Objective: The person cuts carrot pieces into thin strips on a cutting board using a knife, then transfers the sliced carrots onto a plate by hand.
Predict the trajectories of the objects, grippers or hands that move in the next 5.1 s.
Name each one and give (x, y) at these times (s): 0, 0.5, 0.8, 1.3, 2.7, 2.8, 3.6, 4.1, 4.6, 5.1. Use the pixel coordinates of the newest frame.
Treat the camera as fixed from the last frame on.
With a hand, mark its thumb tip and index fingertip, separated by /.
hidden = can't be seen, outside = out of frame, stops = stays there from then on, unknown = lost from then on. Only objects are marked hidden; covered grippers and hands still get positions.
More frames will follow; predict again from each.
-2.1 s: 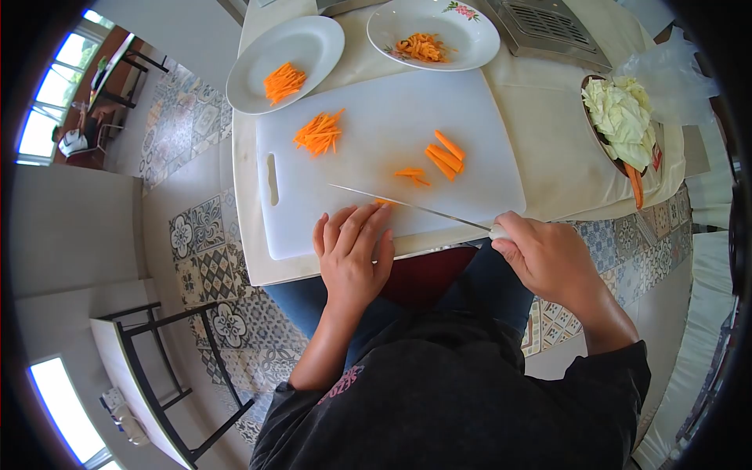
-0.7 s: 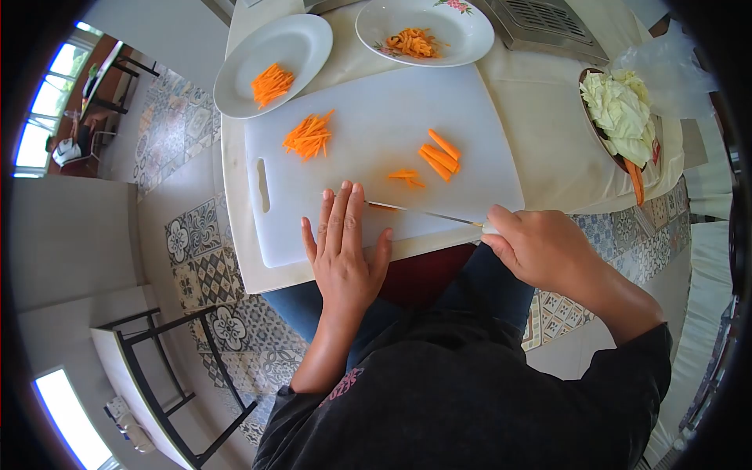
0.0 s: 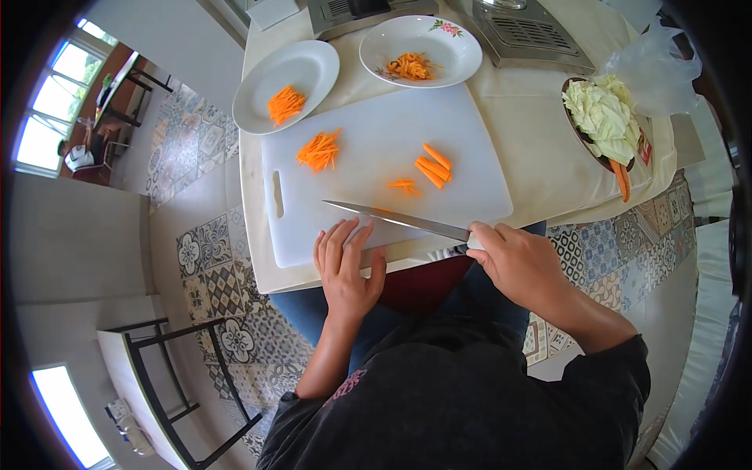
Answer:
white-handled kitchen knife: (425, 226) (428, 219) (431, 228) (458, 175) (460, 125) (457, 124) (475, 151) (499, 213) (514, 229) (493, 240)
left hand: (375, 251)/(368, 220) (384, 240)/(372, 209) (372, 220)/(366, 203) (332, 192)/(327, 191) (433, 218)/(434, 202) (531, 325)/(553, 345) (395, 195)/(390, 183) (385, 186)/(383, 179) (371, 184)/(371, 181) (344, 170)/(343, 165)
right hand: (474, 253)/(480, 234) (477, 249)/(480, 230) (477, 253)/(478, 222) (506, 217)/(512, 190) (509, 194)/(517, 170) (504, 195)/(512, 174) (510, 209)/(519, 183) (538, 270)/(545, 244) (554, 281)/(563, 251) (540, 287)/(547, 257)

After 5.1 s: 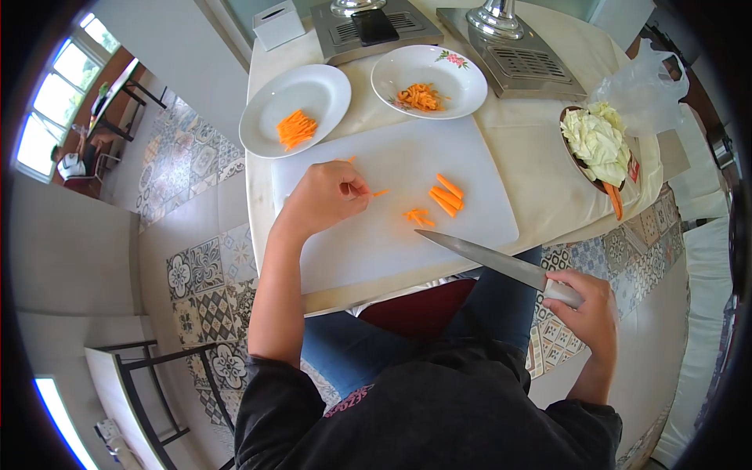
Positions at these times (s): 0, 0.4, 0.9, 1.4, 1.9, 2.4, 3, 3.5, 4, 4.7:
white-handled kitchen knife: (503, 263) (494, 258) (508, 261) (522, 284) (510, 295) (500, 294) (473, 273) (356, 192) (407, 202) (450, 275)
small bunch of carrot strips: (419, 217) (419, 217) (419, 217) (420, 216) (421, 219) (419, 216) (392, 193) (286, 129) hidden hidden
left hand: (363, 198)/(361, 194) (381, 226)/(382, 225) (389, 220)/(392, 212) (420, 222)/(425, 206) (403, 228)/(402, 210) (418, 221)/(421, 208) (383, 203)/(386, 190) (290, 129)/(293, 123) (278, 132)/(281, 123) (316, 175)/(314, 168)
right hand: (547, 303)/(553, 276) (536, 298)/(542, 272) (550, 291)/(553, 291) (563, 305)/(568, 323) (548, 312)/(545, 334) (533, 305)/(529, 329) (508, 286)/(506, 308) (379, 191)/(379, 222) (439, 211)/(433, 238) (485, 288)/(477, 306)

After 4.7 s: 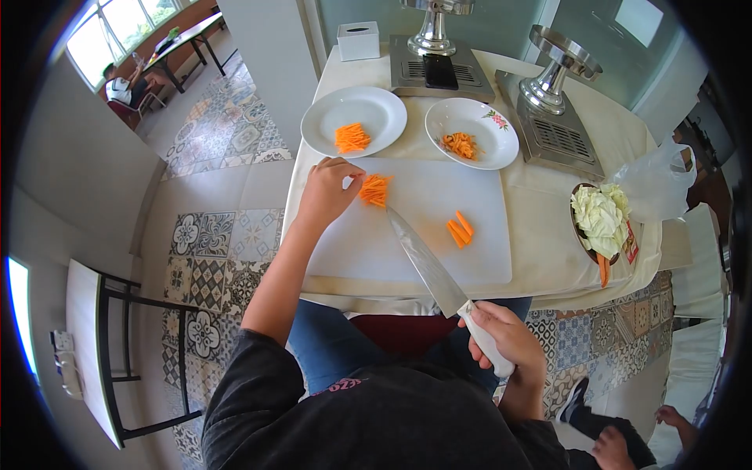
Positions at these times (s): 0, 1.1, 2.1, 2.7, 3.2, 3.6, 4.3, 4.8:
white-handled kitchen knife: (447, 291) (433, 284) (412, 232) (377, 176) (390, 183) (413, 211) (437, 275) (423, 267)
small bunch of carrot strips: (375, 192) (376, 190) (356, 136) (347, 127) (346, 134) hidden hidden hidden
left hand: (361, 180)/(360, 174) (372, 203)/(375, 195) (354, 147)/(356, 141) (345, 120)/(346, 118) (342, 124)/(346, 124) (339, 134)/(339, 132) (357, 190)/(361, 179) (363, 190)/(366, 183)
right hand: (473, 308)/(462, 324) (455, 298)/(446, 315) (432, 243)/(422, 264) (387, 178)/(380, 197) (404, 188)/(392, 206) (431, 222)/(418, 239) (459, 292)/(447, 305) (443, 282)/(432, 294)

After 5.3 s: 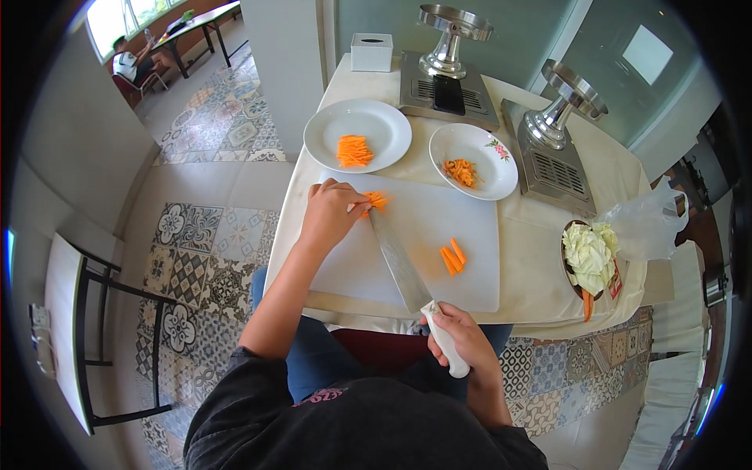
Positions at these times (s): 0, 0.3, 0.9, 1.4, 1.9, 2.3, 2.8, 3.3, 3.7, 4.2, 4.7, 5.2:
white-handled kitchen knife: (415, 291) (413, 281) (386, 219) (422, 224) (401, 192) (402, 197) (412, 203) (441, 221) (441, 237) (443, 291) (445, 268) (451, 285)
small bunch of carrot strips: (374, 201) (371, 186) (354, 147) hidden hidden hidden hidden hidden hidden hidden hidden hidden
left hand: (364, 207)/(365, 201) (362, 190)/(363, 185) (348, 147)/(348, 146) (333, 141)/(333, 136) (350, 167)/(331, 154) (346, 166)/(329, 151) (358, 157)/(349, 148) (355, 146)/(352, 145) (339, 149)/(339, 145) (354, 194)/(352, 187) (375, 225)/(370, 193) (362, 208)/(365, 190)
right hand: (434, 312)/(421, 322) (433, 300)/(420, 311) (401, 230)/(388, 246) (433, 245)/(421, 244) (410, 206)/(410, 217) (413, 216)/(413, 226) (422, 223)/(419, 223) (450, 243)/(442, 240) (454, 260)/(446, 254) (467, 312)/(452, 307) (461, 289)/(450, 284) (469, 307)/(456, 299)

